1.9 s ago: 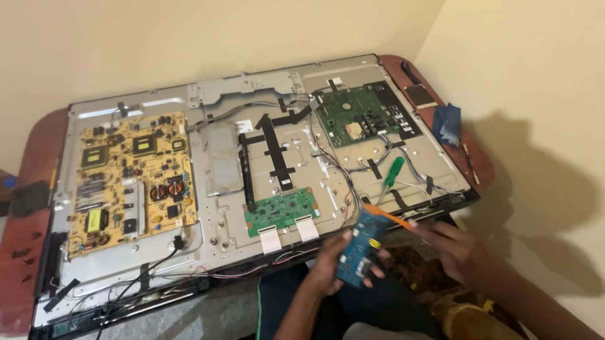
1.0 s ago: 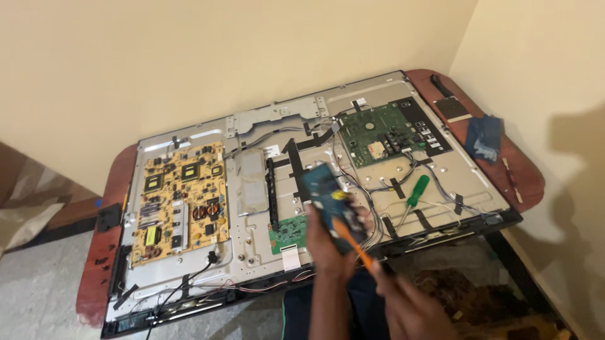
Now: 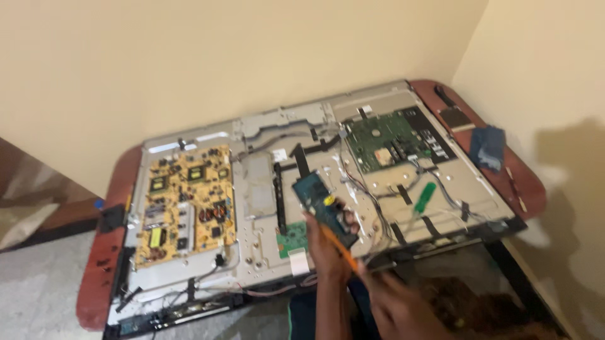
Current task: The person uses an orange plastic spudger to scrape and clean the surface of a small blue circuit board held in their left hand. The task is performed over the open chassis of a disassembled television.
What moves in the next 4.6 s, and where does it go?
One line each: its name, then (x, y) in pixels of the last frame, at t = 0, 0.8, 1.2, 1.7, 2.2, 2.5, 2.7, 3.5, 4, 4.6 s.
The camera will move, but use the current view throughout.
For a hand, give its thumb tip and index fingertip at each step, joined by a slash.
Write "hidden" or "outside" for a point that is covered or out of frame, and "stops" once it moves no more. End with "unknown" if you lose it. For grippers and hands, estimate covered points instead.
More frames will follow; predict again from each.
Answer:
small blue circuit board: (325, 211) (314, 211) (328, 207) (328, 212) (358, 208) (355, 207) (356, 211) (344, 217) (357, 217) (335, 223)
orange plastic cleaning tool: (348, 257) (378, 247) (367, 270) (377, 250) (382, 221) (373, 215) (365, 199) (358, 223) (386, 205) (388, 211)
left hand: (299, 210)/(334, 200) (289, 218)/(311, 197) (300, 213)/(323, 192) (301, 217)/(326, 195) (337, 208)/(363, 191) (334, 208)/(361, 193) (335, 212)/(364, 200) (321, 219)/(347, 198) (340, 211)/(367, 201) (350, 228)/(332, 207)
right hand: (382, 301)/(369, 266) (401, 290)/(384, 253) (401, 304)/(384, 270) (400, 286)/(389, 262) (408, 264)/(395, 234) (397, 247)/(390, 213) (386, 249)/(381, 214) (387, 264)/(372, 229) (402, 257)/(393, 220) (399, 236)/(395, 215)

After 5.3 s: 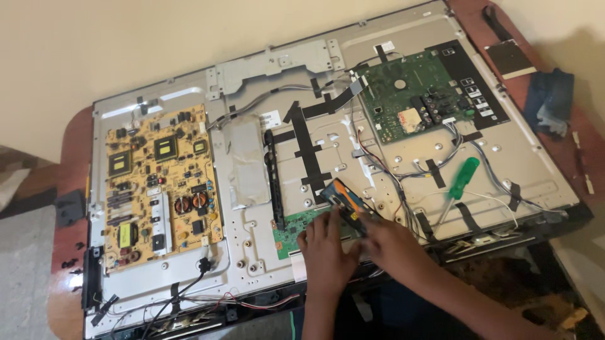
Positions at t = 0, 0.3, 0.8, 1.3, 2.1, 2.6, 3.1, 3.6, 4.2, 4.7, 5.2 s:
small blue circuit board: (348, 206) (363, 208) (360, 205) (356, 205) (357, 205) (354, 205) (354, 201) (357, 201) (359, 201) (394, 205) (345, 221)
orange plastic cleaning tool: (361, 210) (394, 239) (391, 237) (385, 239) (379, 245) (396, 250) (380, 245) (392, 227) (407, 242) (417, 223) (397, 236)
left hand: (361, 247)/(334, 206) (376, 242)/(330, 188) (369, 241)/(334, 176) (362, 239)/(330, 176) (362, 240)/(331, 175) (363, 240)/(331, 174) (365, 237)/(329, 172) (366, 236)/(329, 172) (366, 235)/(332, 171) (383, 237)/(359, 195) (331, 251)/(310, 211)
right hand: (364, 245)/(359, 213) (415, 280)/(394, 235) (407, 272)/(393, 235) (399, 270)/(388, 236) (388, 272)/(380, 239) (406, 290)/(394, 254) (395, 273)/(385, 232) (407, 271)/(396, 239) (420, 277)/(406, 236) (433, 259)/(423, 222) (415, 269)/(401, 235)

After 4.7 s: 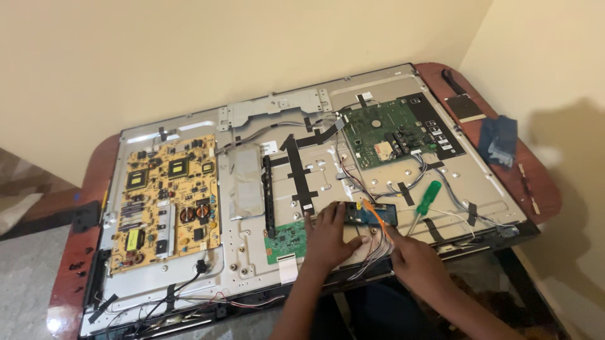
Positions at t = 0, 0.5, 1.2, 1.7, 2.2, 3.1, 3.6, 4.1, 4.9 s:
small blue circuit board: (367, 213) (326, 225) (332, 208) (316, 177) (315, 181) (311, 180) stops
orange plastic cleaning tool: (383, 225) (367, 236) (374, 207) (345, 181) (341, 205) (340, 188) stops
left hand: (358, 240)/(339, 206) (313, 251)/(297, 217) (332, 231)/(316, 208) (305, 192)/(299, 169) (303, 198)/(301, 175) (306, 194)/(299, 172) stops
right hand: (396, 254)/(387, 224) (382, 263)/(371, 235) (382, 223)/(373, 202) (356, 211)/(350, 187) (345, 227)/(342, 197) (340, 214)/(342, 190) stops

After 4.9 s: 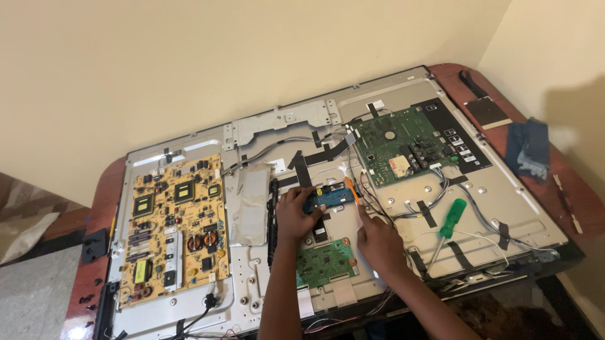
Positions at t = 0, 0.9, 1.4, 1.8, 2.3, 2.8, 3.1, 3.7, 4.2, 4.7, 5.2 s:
orange plastic cleaning tool: (358, 202) (358, 201) (358, 202) (358, 202) (358, 201) (357, 198) (355, 199) (354, 204) (355, 204) (346, 207) (351, 204)
right hand: (363, 231)/(361, 205) (363, 231)/(361, 203) (362, 231)/(361, 203) (362, 232)/(362, 203) (362, 231)/(361, 202) (363, 232)/(361, 203) (363, 230)/(361, 205) (364, 224)/(359, 205) (359, 220)/(355, 204) stops

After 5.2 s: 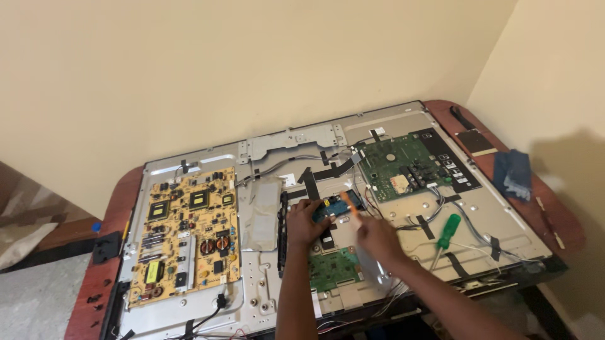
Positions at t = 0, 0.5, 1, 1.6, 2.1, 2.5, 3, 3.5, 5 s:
orange plastic cleaning tool: (356, 215) (363, 215) (332, 233) (352, 227) (352, 226) (351, 226) (351, 226) (349, 225) (344, 245)
left hand: (335, 218)/(324, 197) (337, 216)/(322, 195) (337, 220)/(321, 199) (339, 217)/(322, 198) (320, 204)/(320, 199) (318, 204)/(321, 198) (310, 217)/(315, 192) stops
right hand: (362, 228)/(357, 211) (367, 230)/(363, 210) (333, 253)/(336, 231) (348, 247)/(354, 223) (350, 248)/(354, 226) (351, 250)/(354, 226) (351, 250)/(352, 227) (350, 248)/(350, 231) (343, 267)/(350, 243)

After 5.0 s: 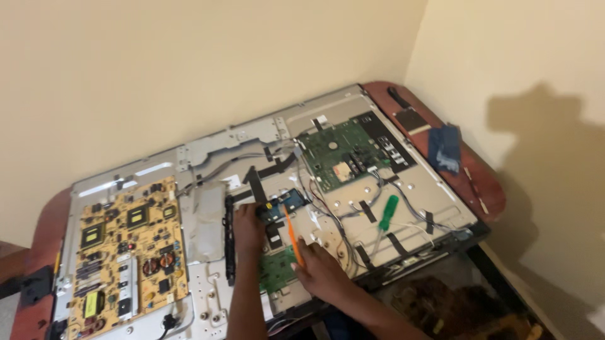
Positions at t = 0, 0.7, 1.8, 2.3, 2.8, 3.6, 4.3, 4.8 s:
small blue circuit board: (282, 206) (272, 199) (299, 234) (285, 246) (306, 263) (296, 232) stops
orange plastic cleaning tool: (294, 242) (292, 242) (334, 230) (328, 236) (335, 256) (328, 236) (325, 238) (322, 233)
green-handled screwdriver: (384, 224) (408, 221) (411, 211) (399, 215) stops
left hand: (258, 216)/(262, 198) (275, 213)/(254, 200) (310, 249)/(277, 233) (302, 252)/(272, 249) (317, 281)/(305, 261) (294, 250)/(284, 226) (291, 244)/(282, 225) (285, 244)/(283, 221)
right hand: (294, 263)/(300, 239) (402, 209)/(399, 216) (402, 211)/(413, 199) (322, 234)/(341, 219) (342, 268)/(341, 250) (340, 263)/(332, 232) (336, 269)/(326, 235) (334, 266)/(328, 229)

